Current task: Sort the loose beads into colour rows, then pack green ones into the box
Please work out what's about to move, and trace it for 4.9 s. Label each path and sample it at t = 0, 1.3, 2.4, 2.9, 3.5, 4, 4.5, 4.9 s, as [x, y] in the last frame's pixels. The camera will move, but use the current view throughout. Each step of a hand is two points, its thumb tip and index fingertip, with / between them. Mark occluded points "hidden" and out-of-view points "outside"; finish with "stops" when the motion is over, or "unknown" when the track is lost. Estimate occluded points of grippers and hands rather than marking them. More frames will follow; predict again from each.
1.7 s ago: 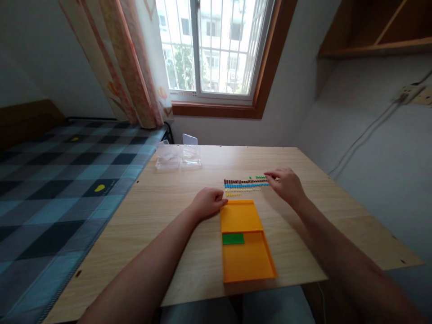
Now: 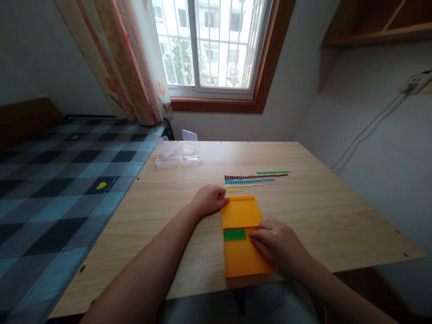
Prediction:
right hand: [253, 237]/[251, 243] [252, 234]/[249, 239] [270, 175]/[267, 176] [258, 171]/[255, 171] [256, 169]/[254, 169] [253, 170]/[252, 170] [260, 220]/[258, 225] [256, 240]/[261, 246]

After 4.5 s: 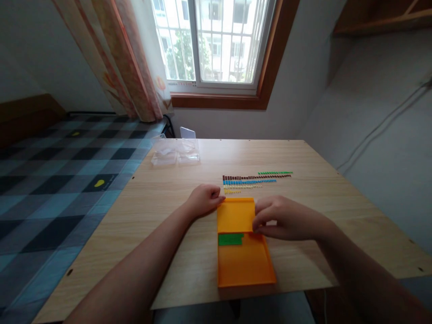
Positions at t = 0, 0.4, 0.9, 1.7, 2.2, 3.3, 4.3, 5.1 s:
small green bead: hidden hidden [251, 249] [245, 243] [242, 239] hidden hidden hidden
right hand: [257, 227]/[256, 233] [254, 247]/[259, 253] [256, 249]/[264, 254] [254, 244]/[256, 252] [253, 242]/[250, 248] [277, 173]/[273, 169] [260, 171]/[259, 171] [258, 172]/[257, 172]

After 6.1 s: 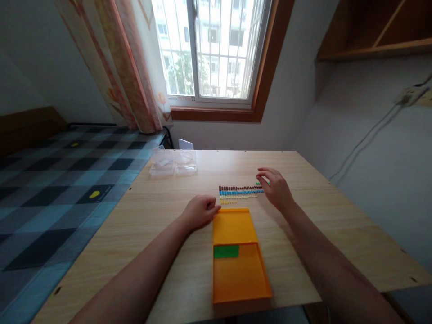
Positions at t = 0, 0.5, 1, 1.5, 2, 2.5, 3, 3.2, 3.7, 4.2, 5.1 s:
small green bead: hidden hidden [249, 267] [245, 261] [241, 255] [239, 251] hidden hidden hidden hidden hidden
right hand: [258, 177]/[256, 179] [253, 254]/[255, 262] [258, 255]/[256, 262] [246, 261]/[248, 268] [246, 260]/[247, 265] [246, 249]/[243, 251] [281, 192]/[276, 191] [279, 189]/[275, 187] [289, 173]/[286, 172] [281, 173]/[281, 173] [258, 182]/[256, 181]

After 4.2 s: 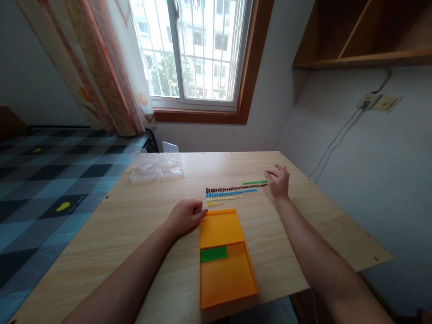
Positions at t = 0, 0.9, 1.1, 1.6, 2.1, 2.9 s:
right hand: [266, 173]/[265, 173] [245, 182]/[242, 182] [244, 182]/[243, 181] [244, 179]/[244, 180] [275, 173]/[274, 173] [268, 180]/[266, 179]

